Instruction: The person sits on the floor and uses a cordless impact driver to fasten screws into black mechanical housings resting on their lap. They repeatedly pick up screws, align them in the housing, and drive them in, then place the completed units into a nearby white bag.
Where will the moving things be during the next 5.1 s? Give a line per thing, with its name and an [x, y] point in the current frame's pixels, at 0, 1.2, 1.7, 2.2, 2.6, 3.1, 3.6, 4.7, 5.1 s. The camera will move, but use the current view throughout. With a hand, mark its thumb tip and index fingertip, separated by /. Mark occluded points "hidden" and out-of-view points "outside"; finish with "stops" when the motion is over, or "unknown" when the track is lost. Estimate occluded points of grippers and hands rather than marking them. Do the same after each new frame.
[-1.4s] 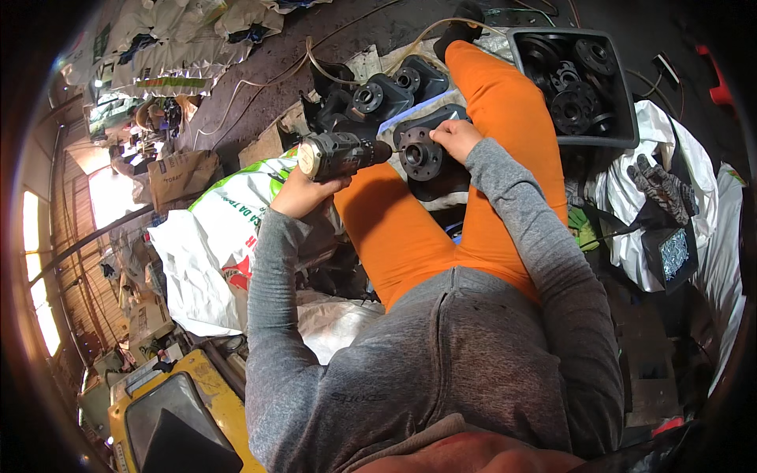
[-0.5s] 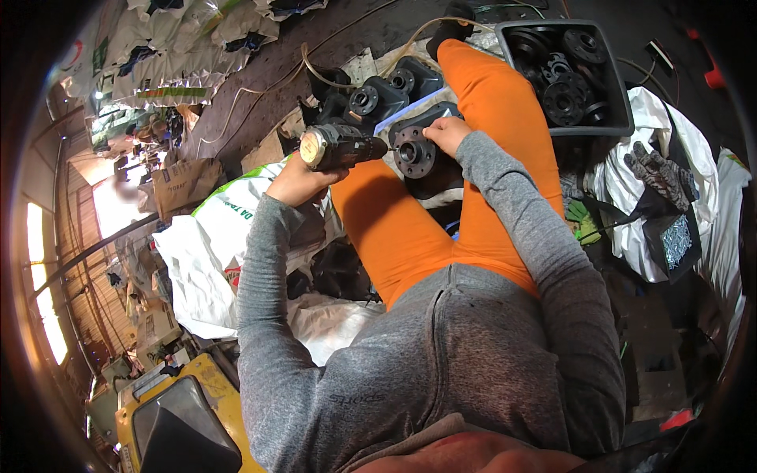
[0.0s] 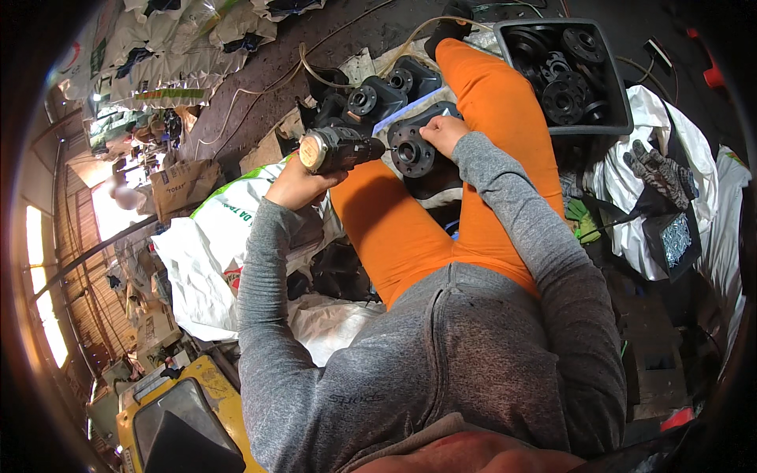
grey cordless drill driver: [337, 149] [333, 158] [322, 170] [335, 162] [330, 163] [343, 153] [343, 153] [373, 154] [365, 142]
black square horn housing with round flange: [418, 149] [419, 148] [421, 145] [422, 146] [420, 143] [420, 147] [419, 148] [433, 157] [433, 143]
left hand: [343, 173]/[342, 155] [340, 184]/[341, 163] [334, 197]/[330, 175] [343, 190]/[340, 169] [340, 193]/[335, 169] [350, 180]/[348, 160] [349, 177]/[348, 157] [365, 180]/[365, 153] [371, 174]/[366, 155]
right hand: [418, 133]/[428, 135] [421, 134]/[428, 138] [427, 129]/[432, 138] [427, 128]/[430, 138] [428, 127]/[427, 137] [422, 131]/[429, 132] [422, 131]/[428, 134] [433, 144]/[452, 144] [427, 133]/[438, 126]

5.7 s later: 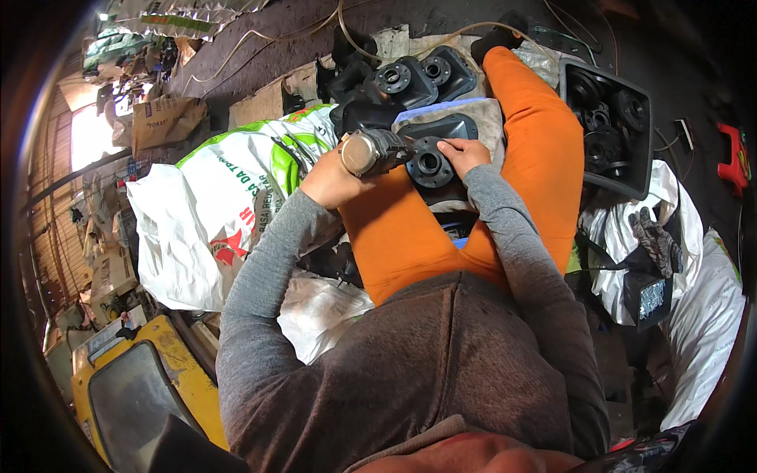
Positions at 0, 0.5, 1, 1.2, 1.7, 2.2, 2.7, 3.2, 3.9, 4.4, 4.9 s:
grey cordless drill driver: [373, 153] [354, 160] [379, 232] [380, 230] [362, 239] [374, 260] [367, 245] [373, 265] [345, 207] [379, 174] [384, 162]
handful of silver screws: hidden hidden [476, 201] [469, 200] [463, 214] [461, 222] [457, 219] [454, 221] hidden hidden hidden
left hand: [374, 182]/[373, 151] [366, 191]/[362, 166] [389, 260]/[388, 223] [389, 260]/[388, 222] [368, 265]/[368, 229] [375, 276]/[377, 236] [372, 269]/[371, 230] [375, 280]/[374, 236] [357, 233]/[350, 196] [376, 201]/[377, 165] [387, 192]/[385, 163]
right hand: [438, 144]/[443, 142] [444, 133]/[451, 130] [478, 166]/[442, 170] [470, 163]/[433, 167] [449, 195]/[443, 196] [442, 199]/[445, 209] [442, 192]/[443, 201] [436, 195]/[440, 207] [463, 126]/[463, 143] [460, 135]/[458, 152] [458, 132]/[455, 145]

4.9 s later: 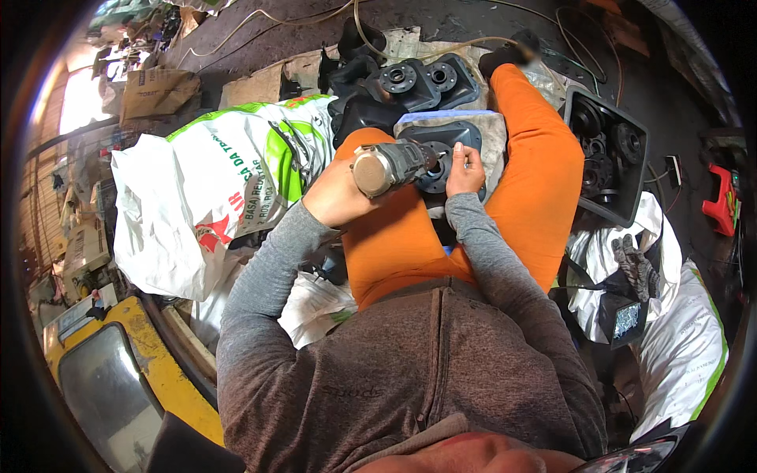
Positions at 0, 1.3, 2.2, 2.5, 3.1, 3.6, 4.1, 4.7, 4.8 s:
grey cordless drill driver: [388, 167] [421, 151] [381, 182] [391, 227] [383, 231] [369, 231] [377, 225] [404, 199] [403, 199]
handful of silver screws: hidden hidden hidden [481, 195] [468, 205] [460, 217] [452, 215] [457, 201] [453, 204]
left hand: [388, 197]/[388, 168] [396, 175]/[413, 141] [382, 216]/[385, 180] [395, 252]/[401, 218] [387, 253]/[389, 222] [371, 259]/[378, 217] [374, 244]/[385, 208] [390, 221]/[404, 184] [393, 219]/[410, 183]
right hand: [459, 144]/[453, 157] [454, 146]/[447, 149] [490, 147]/[477, 142] [491, 182]/[474, 160] [466, 188]/[452, 169] [460, 192]/[444, 189] [445, 190]/[433, 187] [441, 184]/[435, 187] [439, 191]/[434, 195]

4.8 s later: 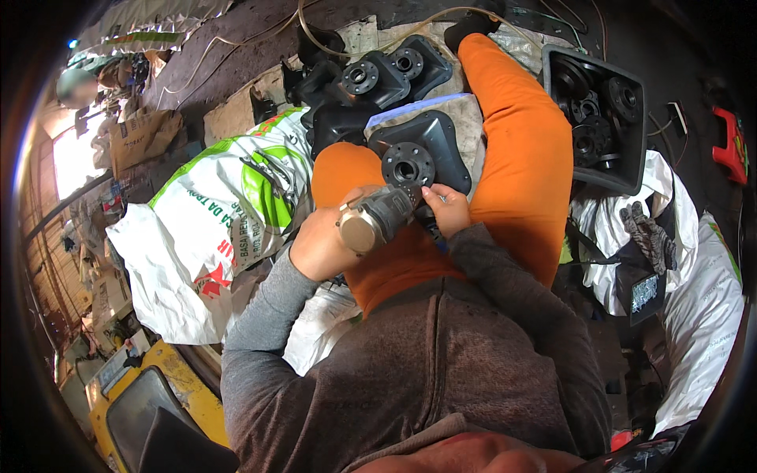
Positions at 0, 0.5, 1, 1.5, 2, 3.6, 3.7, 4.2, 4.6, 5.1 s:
grey cordless drill driver: [376, 216] [384, 213] [365, 249] [361, 257] [357, 267] [364, 213] [363, 223] [392, 269] stops
black square horn housing with round flange: [415, 158] [415, 158] [415, 158] [415, 158] [415, 158] [414, 165] [414, 163] [328, 190] hidden hidden
handful of silver screws: [441, 199] [439, 201] [453, 223] [444, 230] [440, 232] hidden hidden hidden hidden hidden
left hand: [370, 239]/[379, 198] [385, 235]/[391, 190] [367, 292]/[366, 251] [362, 299]/[359, 263] [352, 297]/[351, 261] [356, 246]/[356, 213] [358, 260]/[353, 221] [326, 282]/[299, 244] [273, 310]/[264, 295] [197, 222]/[196, 228]
right hand: [424, 188]/[421, 192] [422, 192]/[425, 200] [459, 181]/[424, 205] [440, 190]/[417, 213] [420, 211]/[415, 217] [434, 169]/[435, 170] [432, 163]/[438, 165] [384, 178]/[382, 178] [408, 170]/[399, 159] [580, 153]/[562, 129]

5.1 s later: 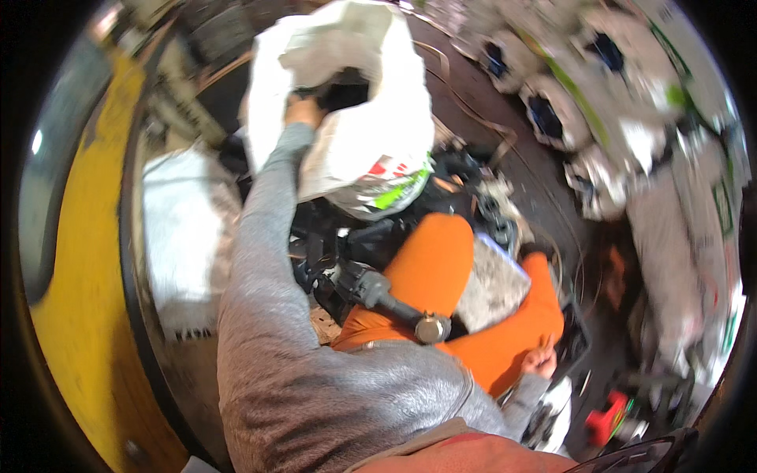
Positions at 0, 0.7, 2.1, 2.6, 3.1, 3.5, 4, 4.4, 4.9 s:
grey cordless drill driver: [400, 309] [400, 309] [400, 309] [400, 309] [437, 297] [448, 309] [445, 324] [449, 277] [453, 266]
black square horn housing: [497, 222] [497, 222] [490, 287] [491, 286] [491, 286] [491, 286] [491, 286] [491, 286] [484, 284]
black round flange disc with holes: hidden [543, 349] [494, 284] [494, 287] [494, 287] [494, 287] [494, 287] [494, 287] [480, 286]
handful of silver screws: hidden hidden [507, 321] [499, 333] [489, 322] [491, 322] [486, 323] hidden hidden
left hand: [315, 105]/[298, 103] [494, 258]/[524, 243] [486, 277]/[487, 267] [414, 307]/[430, 293] [446, 323]/[474, 289] [456, 324]/[485, 289] [448, 323]/[485, 302] [455, 296]/[478, 272] [456, 284]/[471, 263]
right hand: [548, 346]/[548, 330] [545, 351]/[551, 352] [500, 314]/[504, 303] [509, 325]/[511, 312] [499, 313]/[499, 299] [503, 307]/[506, 299] [499, 305]/[498, 297] [503, 312]/[495, 306] [486, 292]/[477, 294]

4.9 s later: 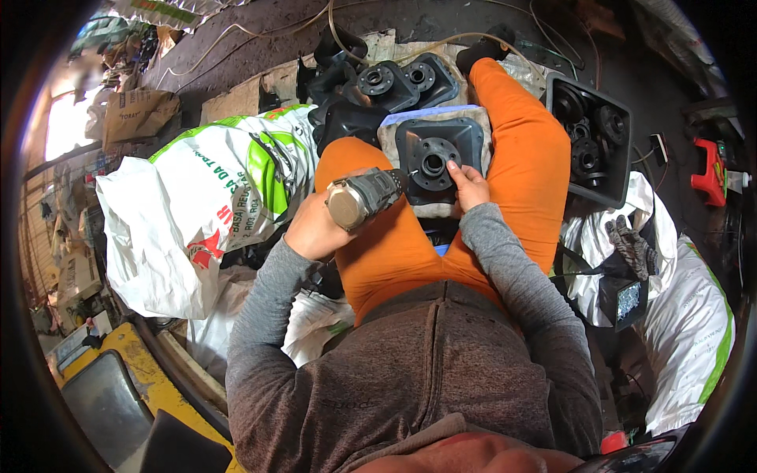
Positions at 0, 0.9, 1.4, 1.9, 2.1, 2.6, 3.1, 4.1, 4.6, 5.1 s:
grey cordless drill driver: [362, 196] [365, 218] [376, 200] [389, 204] [385, 198] [378, 241] [371, 241] [374, 247] [379, 241] [355, 179]
handful of silver screws: hidden hidden hidden hidden hidden [459, 209] [463, 216] [454, 227] [451, 223] hidden
left hand: [365, 224]/[365, 184] [364, 233]/[373, 192] [364, 222]/[379, 183] [382, 221]/[391, 181] [373, 220]/[383, 183] [386, 267]/[393, 223] [380, 261]/[386, 215] [374, 269]/[384, 222] [375, 260]/[389, 218] [356, 203]/[361, 163]
right hand: [449, 160]/[449, 166] [445, 176]/[444, 180] [447, 163]/[446, 167] [446, 164]/[446, 170] [444, 159]/[445, 162] [474, 179]/[444, 177] [465, 190]/[443, 185] [448, 198]/[442, 199] [447, 194]/[437, 193] [449, 140]/[449, 147]

